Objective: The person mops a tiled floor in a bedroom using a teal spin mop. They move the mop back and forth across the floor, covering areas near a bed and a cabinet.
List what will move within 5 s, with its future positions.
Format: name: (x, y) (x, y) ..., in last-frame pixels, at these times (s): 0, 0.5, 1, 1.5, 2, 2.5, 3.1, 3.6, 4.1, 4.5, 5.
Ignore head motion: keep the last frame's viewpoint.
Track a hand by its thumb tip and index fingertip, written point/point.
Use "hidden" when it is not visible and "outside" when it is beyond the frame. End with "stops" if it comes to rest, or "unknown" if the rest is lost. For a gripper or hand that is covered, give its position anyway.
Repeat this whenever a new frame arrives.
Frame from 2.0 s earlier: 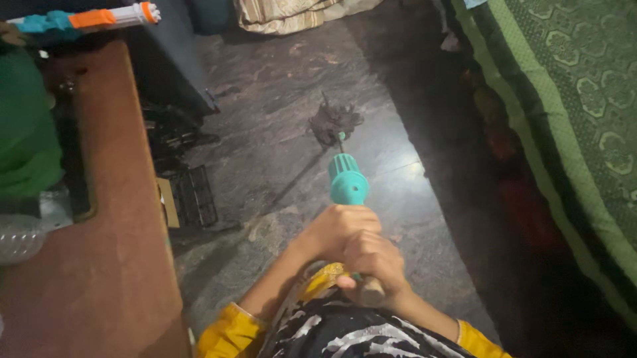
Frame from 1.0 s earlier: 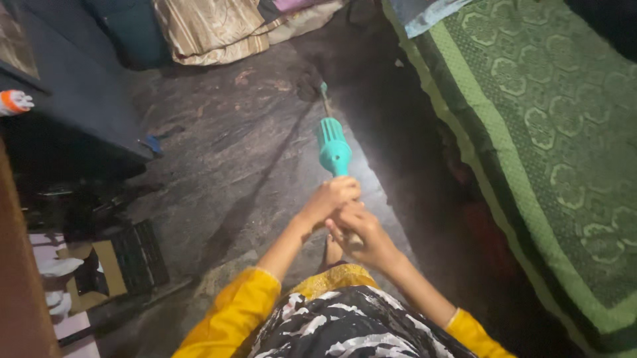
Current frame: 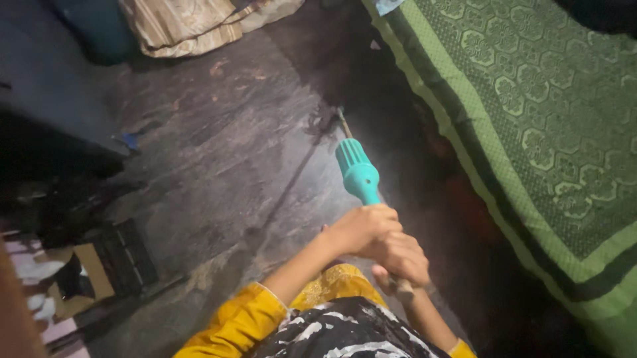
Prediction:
teal spin mop: (358, 171) (363, 102) (339, 251) (325, 313) (389, 211) (392, 269) outside outside outside outside outside
left hand: (390, 243)/(388, 236) (370, 156)/(375, 154) (351, 324)/(363, 307) outside (374, 264)/(375, 257) (383, 330)/(373, 319) outside outside outside outside outside
right hand: (375, 263)/(386, 265) (348, 173)/(355, 171) (321, 349)/outside outside (346, 292)/(346, 285) (338, 356)/(341, 350) outside outside outside outside outside

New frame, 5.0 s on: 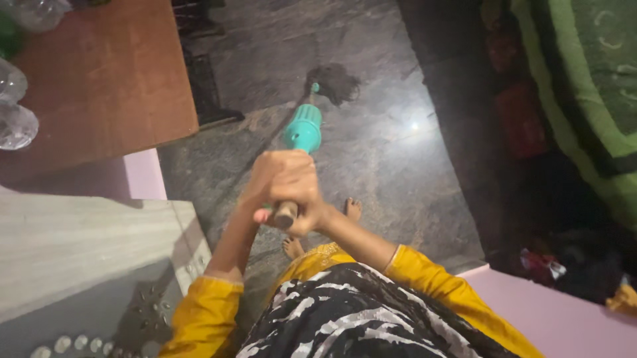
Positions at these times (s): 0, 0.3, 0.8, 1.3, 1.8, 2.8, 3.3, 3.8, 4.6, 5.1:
teal spin mop: (304, 130) (335, 107) (361, 72) (379, 186) (392, 226) (329, 113) (387, 237) (407, 232) (450, 119) (398, 282)
left hand: (312, 179)/(310, 171) (351, 160)/(343, 152) (392, 130)/(373, 125) (456, 227)/(434, 228) (505, 292)/(495, 279) (373, 141)/(361, 149) (424, 282)/(407, 280) (433, 297)/(421, 292) (450, 173)/(452, 162) (380, 349)/(386, 334)
right hand: (261, 215)/(285, 207) (317, 206)/(333, 203) (379, 134)/(383, 136) (482, 293)/(467, 281) (622, 344)/(598, 331) (378, 175)/(387, 177) outside outside (438, 175)/(451, 185) outside

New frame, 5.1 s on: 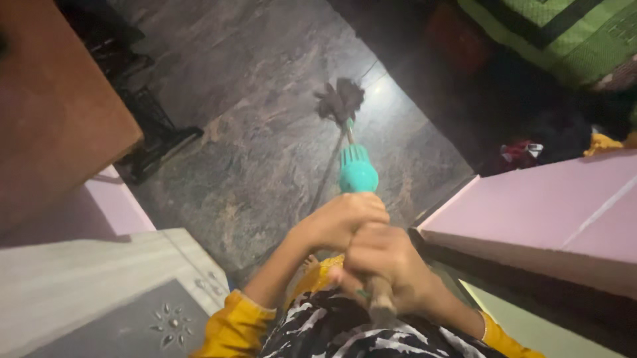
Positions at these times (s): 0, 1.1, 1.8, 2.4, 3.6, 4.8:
teal spin mop: (357, 171) (402, 63) (397, 178) (400, 220) (446, 180) (492, 167)
left hand: (372, 245)/(372, 230) (412, 122)/(411, 115) (401, 238)/(391, 229) (401, 284)/(399, 269) (432, 236)/(427, 231) (476, 197)/(472, 201)
right hand: (338, 276)/(367, 277) (403, 129)/(417, 128) (357, 276)/(369, 276) (359, 327)/(384, 329) (402, 250)/(418, 256) (443, 204)/(462, 214)

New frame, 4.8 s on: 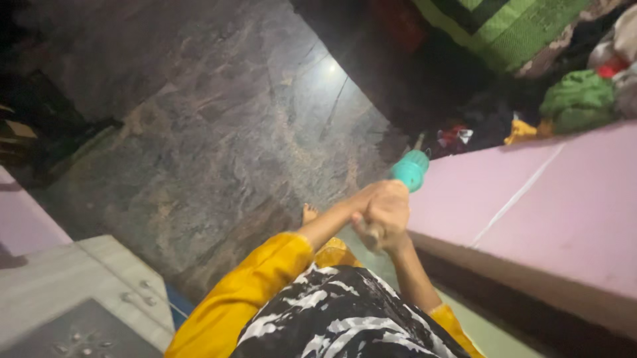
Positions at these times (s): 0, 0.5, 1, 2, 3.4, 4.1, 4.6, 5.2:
teal spin mop: (409, 170) (401, 158) (261, 253) (182, 280) outside (158, 256) (216, 258) outside
left hand: (399, 196)/(396, 200) (381, 199)/(379, 198) (270, 265)/(271, 258) (297, 250)/(297, 250) outside (227, 252)/(223, 246) (281, 255)/(275, 242) outside
right hand: (355, 215)/(374, 224) (333, 192)/(350, 197) (195, 329)/(233, 312) (310, 336)/(318, 306) outside (211, 314)/(229, 298) (295, 300)/(308, 298) outside

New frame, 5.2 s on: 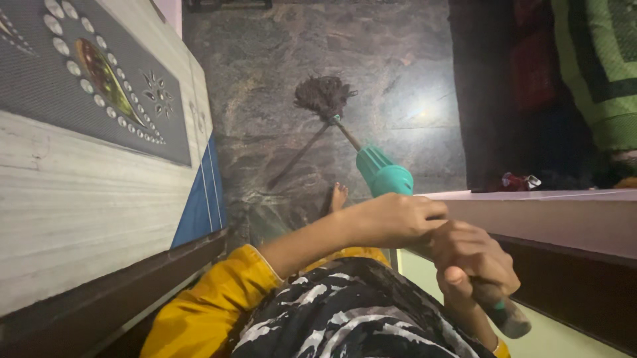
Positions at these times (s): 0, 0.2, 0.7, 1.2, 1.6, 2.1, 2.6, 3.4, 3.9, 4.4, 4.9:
teal spin mop: (385, 173) (384, 161) (374, 55) (381, 53) (383, 171) (403, 194) (437, 89) (395, 208) (376, 232) (434, 146) (434, 156)
left hand: (432, 245)/(445, 228) (433, 230)/(447, 215) (384, 122)/(390, 113) (390, 115)/(396, 107) (412, 252)/(427, 241) (444, 293)/(445, 280) (438, 153)/(442, 147) (396, 280)/(417, 278) (377, 316)/(388, 311) (405, 203)/(410, 200) (404, 209)/(407, 204)
right hand: (454, 266)/(458, 268) (463, 253)/(459, 254) (371, 122)/(386, 126) (378, 118)/(388, 120) (414, 267)/(426, 278) (474, 339)/(469, 324) (436, 143)/(440, 149) (388, 291)/(402, 312) (348, 353)/(367, 355) (379, 209)/(393, 211) (378, 225)/(381, 214)

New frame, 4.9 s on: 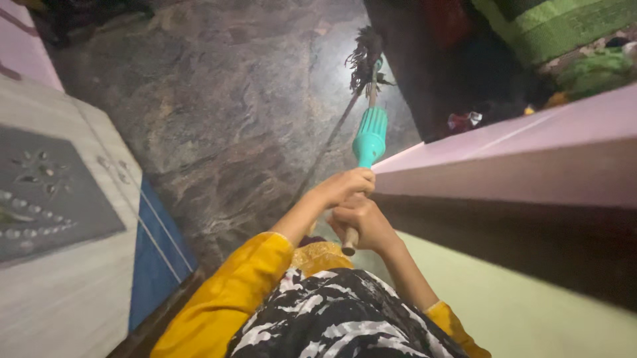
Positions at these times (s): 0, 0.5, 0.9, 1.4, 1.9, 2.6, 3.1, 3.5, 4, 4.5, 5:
teal spin mop: (370, 138) (288, 331) (304, 295) (384, 174) (365, 227) outside (313, 204) (289, 180) (331, 343) outside (284, 282)
left hand: (361, 199)/(362, 193) (291, 354)/(292, 342) (303, 328)/(308, 312) (360, 223)/(362, 219) (352, 270)/(348, 265) outside (354, 244)/(352, 242) (317, 214)/(317, 218) (388, 352)/(384, 347) outside (385, 273)/(384, 264)
right hand: (337, 232)/(336, 221) outside outside (317, 245)/(333, 247) (291, 296)/(312, 299) outside (351, 312)/(363, 299) (301, 277)/(310, 273) outside outside outside/(421, 347)

